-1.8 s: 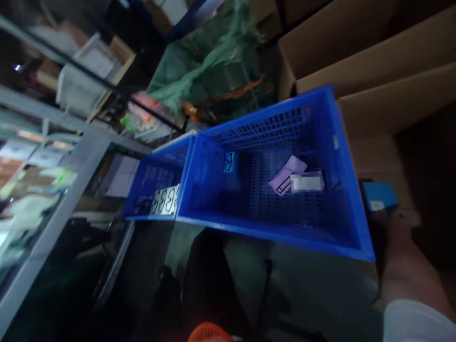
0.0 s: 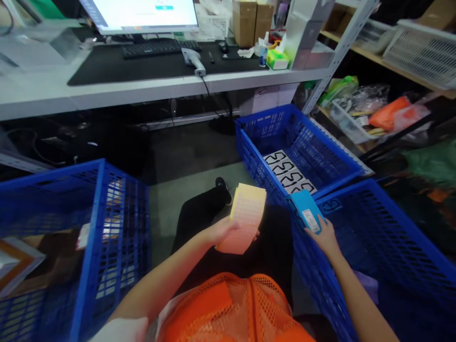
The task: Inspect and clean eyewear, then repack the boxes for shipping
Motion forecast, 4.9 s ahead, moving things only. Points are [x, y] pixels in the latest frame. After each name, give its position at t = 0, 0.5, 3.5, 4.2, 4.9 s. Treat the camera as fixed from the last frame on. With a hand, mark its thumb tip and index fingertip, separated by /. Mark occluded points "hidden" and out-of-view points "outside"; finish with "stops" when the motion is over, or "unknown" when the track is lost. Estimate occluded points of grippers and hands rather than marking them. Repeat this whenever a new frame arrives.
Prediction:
blue eyewear box: [306, 211] [301, 204] stops
yellow sticker sheets: [243, 219] [237, 221] [244, 271] [252, 265] [238, 276]
left hand: [240, 227]/[253, 223] [235, 229]/[249, 225] [269, 311]/[278, 300] [273, 269]/[271, 267] [270, 282]/[268, 282]
right hand: [305, 226]/[316, 214] [302, 220]/[314, 209] [279, 277]/[277, 273] [279, 265]/[277, 267] [274, 279]/[274, 284]

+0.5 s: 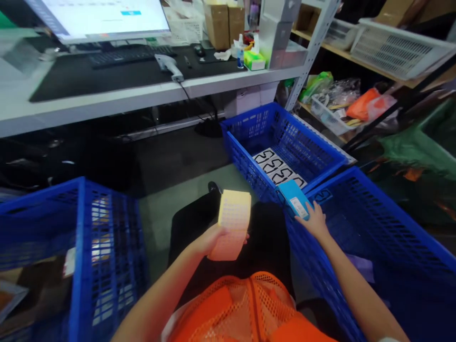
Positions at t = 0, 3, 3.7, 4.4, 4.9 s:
yellow sticker sheets: [231, 225] [242, 272] [250, 266] [238, 278] [238, 279]
left hand: [228, 233]/[243, 228] [270, 308]/[277, 296] [271, 267]/[269, 265] [270, 280]/[267, 280] [269, 280]/[266, 281]
right hand: [296, 215]/[306, 203] [277, 274]/[275, 270] [276, 262]/[275, 264] [273, 276]/[274, 280] [271, 278]/[273, 284]

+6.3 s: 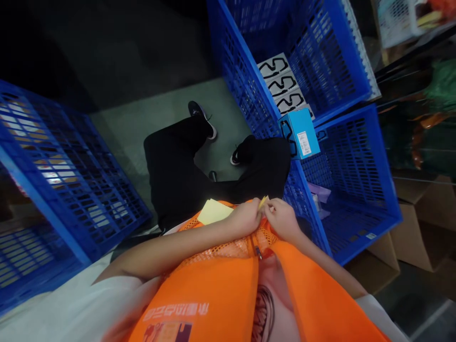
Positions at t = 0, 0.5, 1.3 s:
yellow sticker sheets: [229, 211] [229, 208] [235, 197]
left hand: [262, 210]/[260, 211] [258, 207]/[257, 207] [259, 194]/[258, 196]
right hand: [267, 206]/[265, 211] [280, 198]/[278, 203] [313, 143]/[312, 146]

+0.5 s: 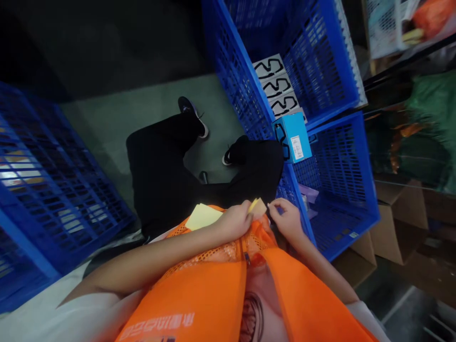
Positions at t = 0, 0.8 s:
yellow sticker sheets: [221, 215] [227, 203]
left hand: [251, 214]/[250, 213] [252, 200]/[251, 201]
right hand: [274, 204]/[271, 209] [306, 148]/[305, 151]

